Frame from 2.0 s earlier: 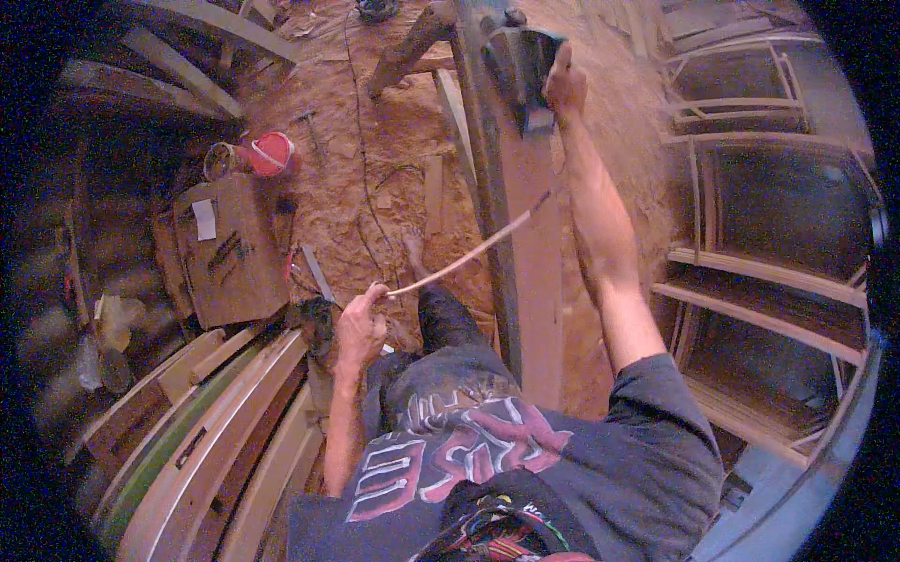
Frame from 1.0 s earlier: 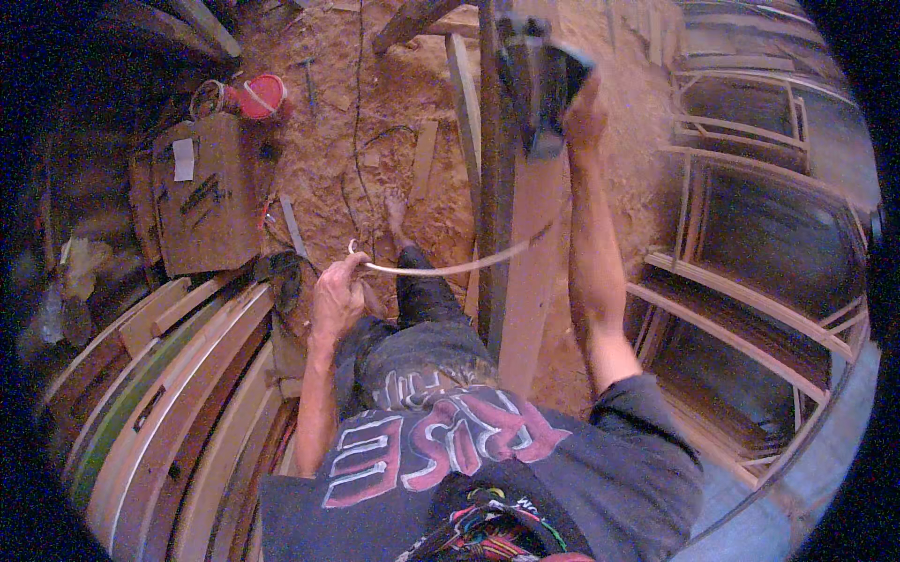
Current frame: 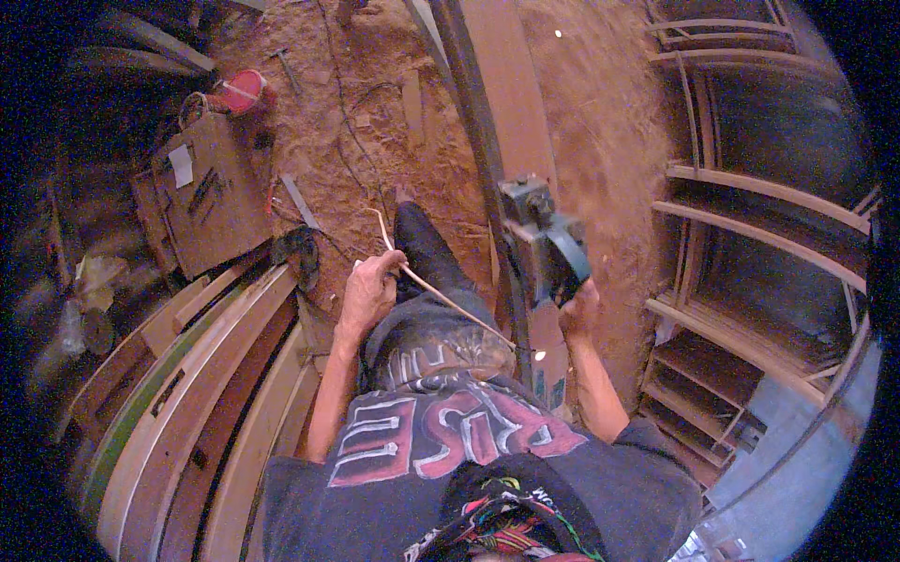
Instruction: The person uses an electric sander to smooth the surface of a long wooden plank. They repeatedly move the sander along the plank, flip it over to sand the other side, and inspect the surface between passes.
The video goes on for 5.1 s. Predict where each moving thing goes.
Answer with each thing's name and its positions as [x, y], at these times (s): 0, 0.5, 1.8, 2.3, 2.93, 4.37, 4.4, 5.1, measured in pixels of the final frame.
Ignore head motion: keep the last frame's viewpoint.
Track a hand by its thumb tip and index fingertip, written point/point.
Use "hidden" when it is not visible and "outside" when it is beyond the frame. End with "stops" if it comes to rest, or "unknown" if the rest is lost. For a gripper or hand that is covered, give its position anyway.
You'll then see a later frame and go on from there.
teal and grey electric planer (sander): [541, 242] [496, 19] [489, 114] [459, 1] [505, 233] [522, 264] [520, 259] [478, 114]
white power cord: [447, 302] [466, 221] [441, 289] [453, 227] [431, 314] [447, 320] [446, 320] [429, 267]
left hand: [385, 276]/[398, 257] [384, 278]/[395, 253] [371, 293]/[379, 273] [368, 292]/[373, 267] [374, 306]/[379, 287] [392, 309]/[399, 292] [389, 308]/[397, 291] [363, 299]/[364, 286]
right hand: [582, 274]/[564, 272] outside [540, 113]/[538, 108] outside [544, 264]/[535, 267] [562, 287]/[551, 285] [560, 277]/[550, 271] [500, 94]/[495, 95]

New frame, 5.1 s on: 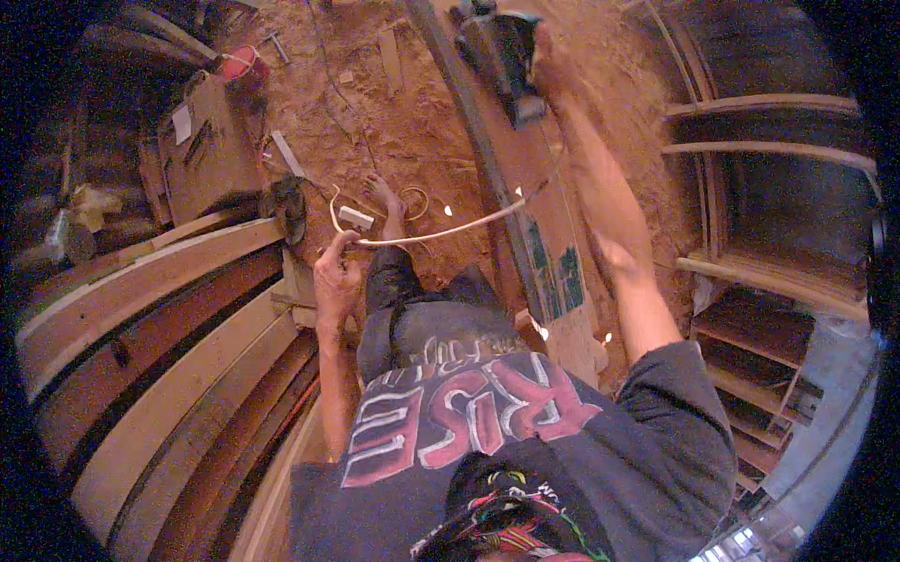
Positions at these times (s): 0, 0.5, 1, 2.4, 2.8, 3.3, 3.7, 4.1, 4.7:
teal and grey electric planer (sander): [499, 53] [540, 228] [485, 37] [490, 44] [514, 187] [552, 284] [568, 305] [555, 293] [535, 276]
long wooden plank with green paint patch: [475, 84] [475, 84] [475, 84] [475, 84] [475, 84] [475, 84] [475, 84] [410, 95] [404, 116]
white power cord: [439, 233] [431, 296] [423, 254] [424, 284] [428, 319] [480, 342] [431, 383] stops
left hand: [349, 256]/[352, 238] [383, 289]/[392, 267] [366, 269]/[371, 251] [358, 268]/[359, 250] [373, 274]/[376, 258] [416, 257]/[421, 240] [483, 201]/[474, 203] [473, 208]/[425, 200] [475, 216]/[417, 204]
right hand: [521, 27]/[517, 37] [588, 244]/[570, 251] [514, 14]/[509, 33] [521, 73]/[520, 85] [555, 190]/[548, 189] [589, 274]/[570, 285] [594, 295]/[577, 308] [575, 280]/[564, 292] [552, 260]/[541, 277]

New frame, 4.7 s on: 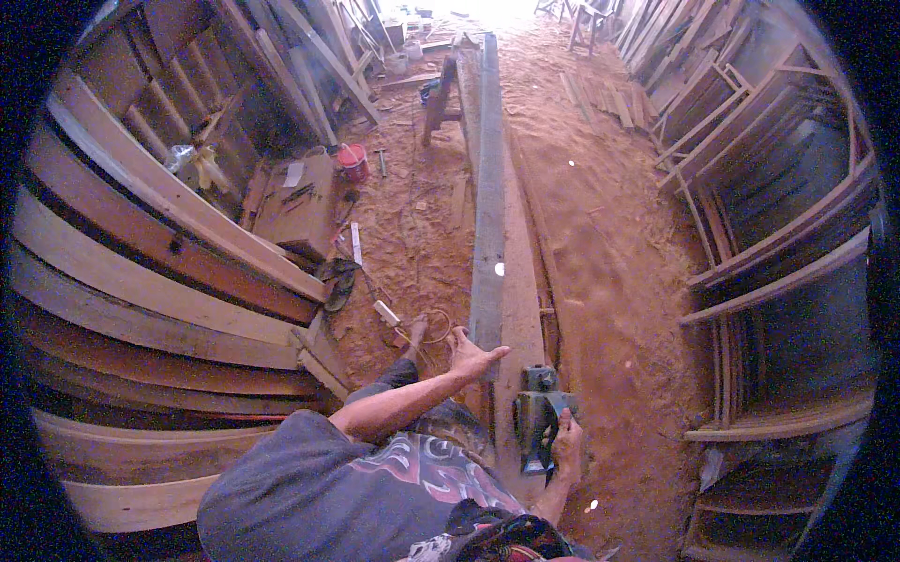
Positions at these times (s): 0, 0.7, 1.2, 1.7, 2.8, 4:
teal and grey electric planer (sander): [544, 421] [539, 417] [534, 415] [533, 406] stops
long wooden plank with green paint patch: [489, 197] [479, 191] [470, 157] [480, 110] [484, 103] [521, 111]
left hand: [506, 350]/[459, 325] [471, 328]/[492, 331] [422, 287]/[467, 282] [406, 174]/[477, 159] [413, 138]/[489, 120] [454, 110]/[558, 105]

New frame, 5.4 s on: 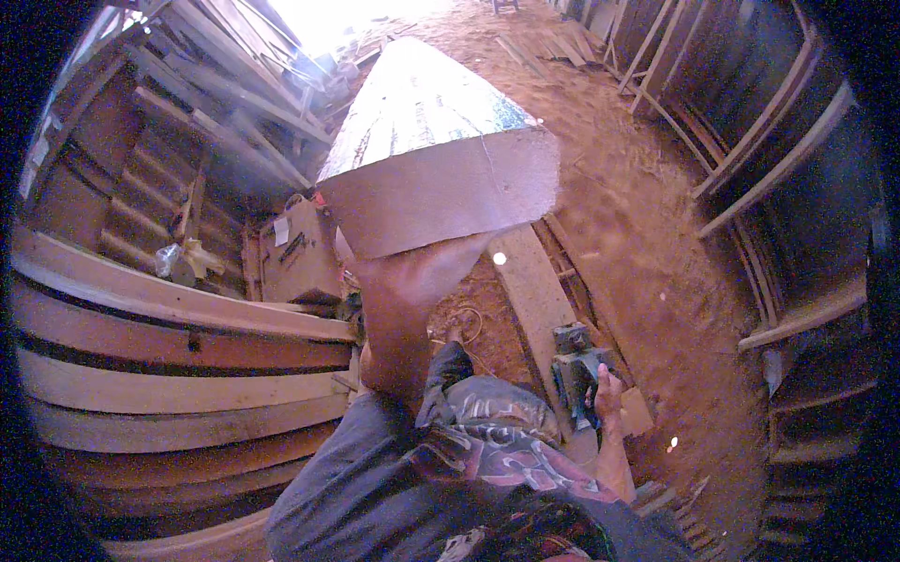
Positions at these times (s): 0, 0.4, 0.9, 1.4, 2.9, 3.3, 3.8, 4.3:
teal and grey electric planer (sander): [582, 377] [577, 377] [582, 379] [581, 377] [618, 400] [593, 354] [565, 329] [550, 282]
long wooden plank with green paint patch: [422, 110] [405, 110] [420, 112] [411, 104] [490, 213] [527, 237] stops
left hand: [349, 181]/[426, 142] [336, 186]/[409, 150] [344, 193]/[417, 157] [359, 181]/[435, 152] [528, 328]/[499, 317] [523, 324]/[517, 314] [517, 325]/[526, 332] [526, 333]/[537, 342]
right hand: [602, 365]/[591, 384] [596, 369]/[587, 382] [597, 366]/[587, 379] [599, 363]/[585, 376] [617, 402]/[622, 409] [596, 371]/[605, 370] [593, 328]/[585, 323] [571, 263]/[566, 271]

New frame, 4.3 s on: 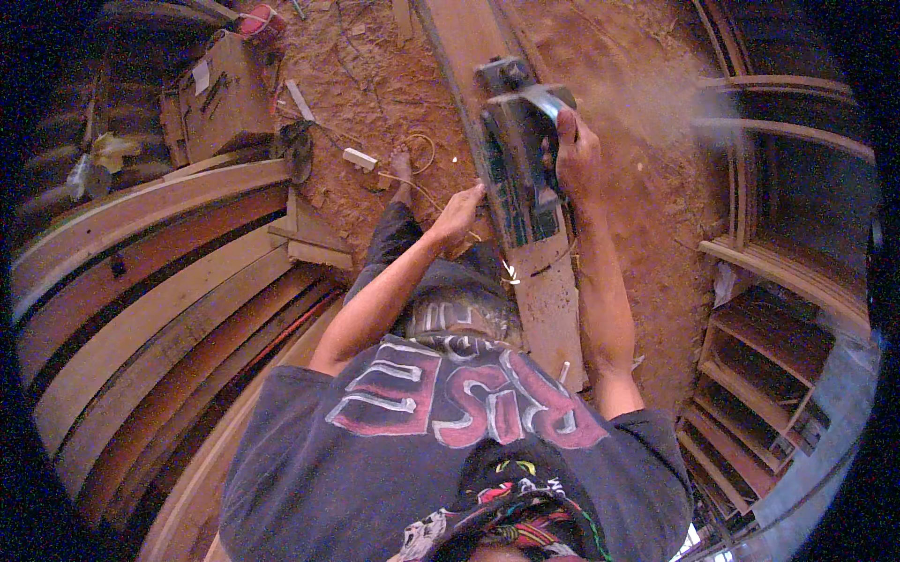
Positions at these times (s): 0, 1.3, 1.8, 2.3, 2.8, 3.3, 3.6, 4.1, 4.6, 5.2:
teal and grey electric planer (sander): [523, 129] [546, 138] [555, 171] [539, 24] [571, 250] [527, 38] [497, 20] [554, 250] [492, 33] [562, 224]
white power cord: [481, 244] [481, 244] [481, 244] [497, 256] [483, 276] [453, 208] [442, 188] [440, 281] [455, 225] [473, 294]
left hand: [483, 185]/[496, 195] [486, 205]/[502, 214] [487, 205]/[502, 214] [511, 246]/[510, 231] [469, 272]/[465, 260] [404, 218]/[402, 214] [385, 226]/[385, 215] [393, 254]/[404, 240] [387, 246]/[392, 226] [390, 253]/[403, 238]
right hand: [558, 112]/[546, 117] [587, 157]/[579, 156] [605, 197]/[594, 202] [583, 27]/[576, 42] [600, 292]/[594, 295] [576, 25]/[568, 49] [568, 68]/[560, 85] [585, 297]/[577, 298] [549, 42]/[539, 60] [594, 265]/[602, 256]

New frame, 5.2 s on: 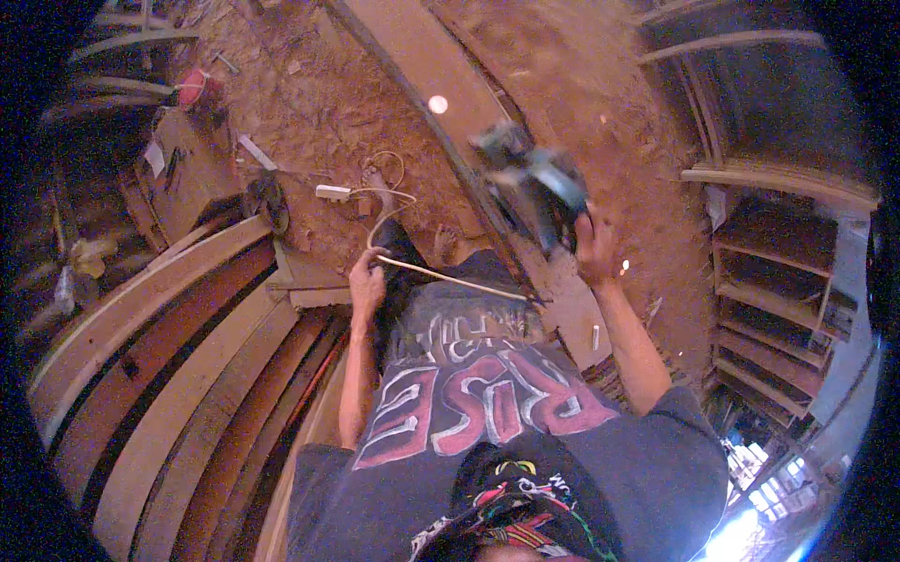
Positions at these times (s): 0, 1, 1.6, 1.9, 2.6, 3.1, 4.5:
teal and grey electric planer (sander): [532, 185] [446, 46] [523, 205] [437, 83] outside outside hidden
white power cord: [450, 280] [422, 207] [461, 282] [439, 257] [397, 167] [363, 58] outside
left hand: [374, 268]/[382, 250] [360, 277]/[363, 255] [384, 271]/[393, 254] [365, 280]/[371, 262] [355, 265]/[353, 238] [310, 211]/[317, 182] outside
right hand: [576, 215]/[582, 205] [463, 5]/[466, 7] [564, 228]/[559, 227] [466, 55]/[464, 65] outside outside unknown

